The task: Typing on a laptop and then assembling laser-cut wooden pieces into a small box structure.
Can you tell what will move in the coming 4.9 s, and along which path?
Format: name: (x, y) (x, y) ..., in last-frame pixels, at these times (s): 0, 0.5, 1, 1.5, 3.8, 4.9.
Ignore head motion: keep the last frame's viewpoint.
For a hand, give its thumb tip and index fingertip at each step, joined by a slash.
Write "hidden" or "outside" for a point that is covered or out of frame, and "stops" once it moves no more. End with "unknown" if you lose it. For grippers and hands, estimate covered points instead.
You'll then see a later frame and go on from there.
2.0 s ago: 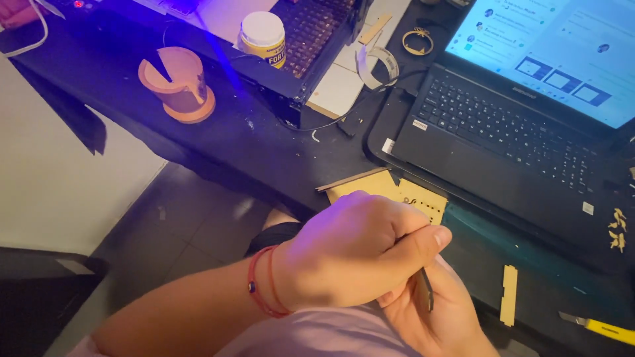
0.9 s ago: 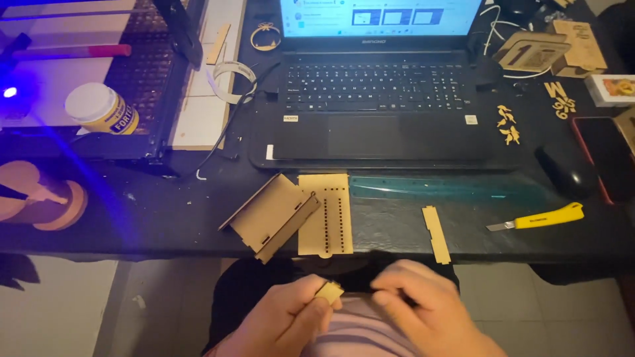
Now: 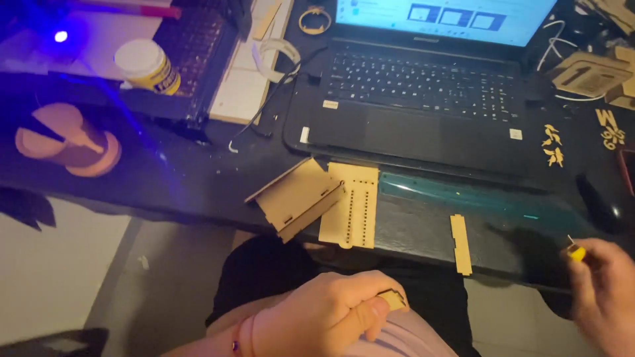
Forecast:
small laser-cut wooden panel: (392, 300) (381, 344) outside outside outside (455, 343)
yellow utility knife: (576, 254) hidden hidden hidden (424, 337) hidden
left hand: (382, 304)/(399, 311) (373, 344)/(339, 346) outside outside/(382, 333) outside (435, 338)/(399, 325)
right hand: (565, 260)/(562, 251) (429, 342)/(413, 339) outside (378, 353)/outside outside/(420, 346) (430, 336)/(445, 313)

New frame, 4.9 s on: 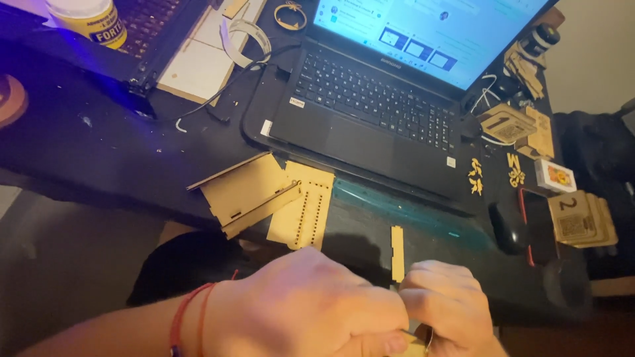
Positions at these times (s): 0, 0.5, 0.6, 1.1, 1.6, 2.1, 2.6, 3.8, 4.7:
small laser-cut wooden panel: (413, 347) (419, 341) (421, 340) (416, 345) (410, 349) (406, 338) (414, 325) (414, 351) (380, 270)
yellow utility knife: hidden (430, 319) (430, 318) (425, 324) (419, 332) hidden hidden (428, 300) hidden
left hand: (395, 342)/(359, 329) (409, 328)/(361, 319) (413, 331)/(363, 319) (394, 335)/(352, 326) (380, 339)/(357, 328) (391, 326)/(348, 318) (403, 331)/(378, 316) (396, 346)/(357, 325) (400, 292)/(404, 271)
right hand: (391, 340)/(398, 318) outside/(406, 305) (416, 356)/(406, 305) (392, 333)/(403, 307) (390, 345)/(395, 311) (427, 330)/(406, 314) (407, 319)/(424, 304) (393, 347)/(402, 310) (390, 290)/(415, 315)

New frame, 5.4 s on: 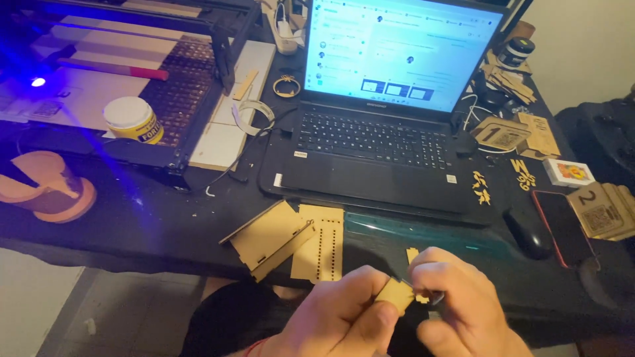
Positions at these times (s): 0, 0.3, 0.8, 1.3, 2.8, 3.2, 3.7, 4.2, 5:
small laser-cut wooden panel: (396, 296) (403, 315) (400, 321) (364, 271) (446, 345) (447, 347) (447, 346) (444, 341) (443, 342)
yellow utility knife: (429, 294) (427, 309) (419, 298) (447, 306) (458, 301) (441, 285) (436, 285) (432, 280) (429, 284)
left hand: (393, 307)/(382, 322) (398, 327)/(387, 338) (393, 326)/(385, 322) (361, 265)/(350, 260) (416, 346)/(414, 352) (400, 332)/(402, 334) (384, 308)/(387, 303) (388, 294)/(389, 278) (414, 348)/(401, 346)
right hand: (431, 328)/(414, 292) (423, 341)/(405, 306) (405, 331)/(415, 314) (410, 301)/(414, 284) (429, 336)/(452, 321) (434, 317)/(445, 322) (431, 315)/(438, 320) (419, 302)/(448, 318) (412, 332)/(439, 317)

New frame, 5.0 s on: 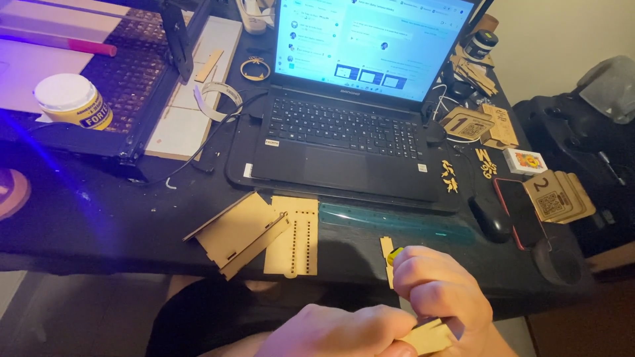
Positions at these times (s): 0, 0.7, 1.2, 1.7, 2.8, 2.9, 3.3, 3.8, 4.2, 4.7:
small laser-cut wooden panel: (427, 338) (426, 332) (430, 355) outside outside outside outside outside (412, 343) (417, 335)
yellow utility knife: (417, 283) (418, 282) (447, 287) (439, 339) (431, 336) (430, 335) (425, 341) (422, 340) (469, 328) (467, 334)
left hand: (398, 346)/(384, 344) (400, 343)/(396, 331) (400, 328)/(400, 290) (387, 355)/outside outside outside outside/(393, 350) outside/(392, 356) (396, 347)/(363, 343) (395, 341)/(394, 323)
right hand: (402, 337)/(426, 316) (405, 313)/(424, 314) (440, 323)/(432, 302) (408, 354)/(415, 335) (404, 356)/(424, 329) (409, 351)/(426, 329) (405, 349)/(422, 330) (398, 349)/(413, 338) (431, 352)/(433, 338) (427, 344)/(439, 346)

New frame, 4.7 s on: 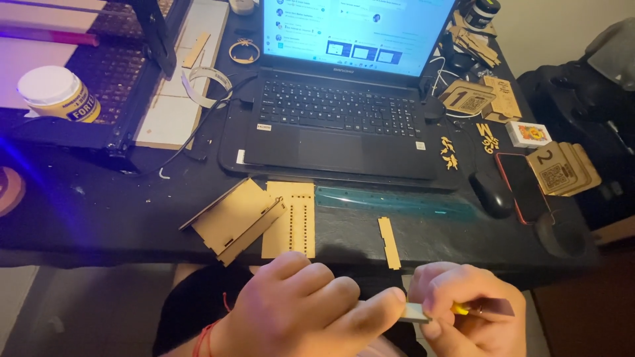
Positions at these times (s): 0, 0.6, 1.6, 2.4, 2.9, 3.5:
small laser-cut wooden panel: (411, 312) (386, 307) (388, 292) (398, 312) (394, 301) (384, 294)
yellow utility knife: (462, 309) (441, 301) (455, 306) (449, 317) (456, 312) (418, 284)
left hand: (386, 318)/(387, 301) (368, 295)/(386, 296) (373, 287)/(385, 279) (391, 314)/(391, 321) (381, 309)/(384, 306) (371, 298)/(374, 301)
right hand: (421, 321)/(434, 322) (420, 335)/(426, 320) (400, 305)/(400, 302) (417, 344)/(433, 320) (401, 331)/(432, 294) (387, 311)/(409, 266)

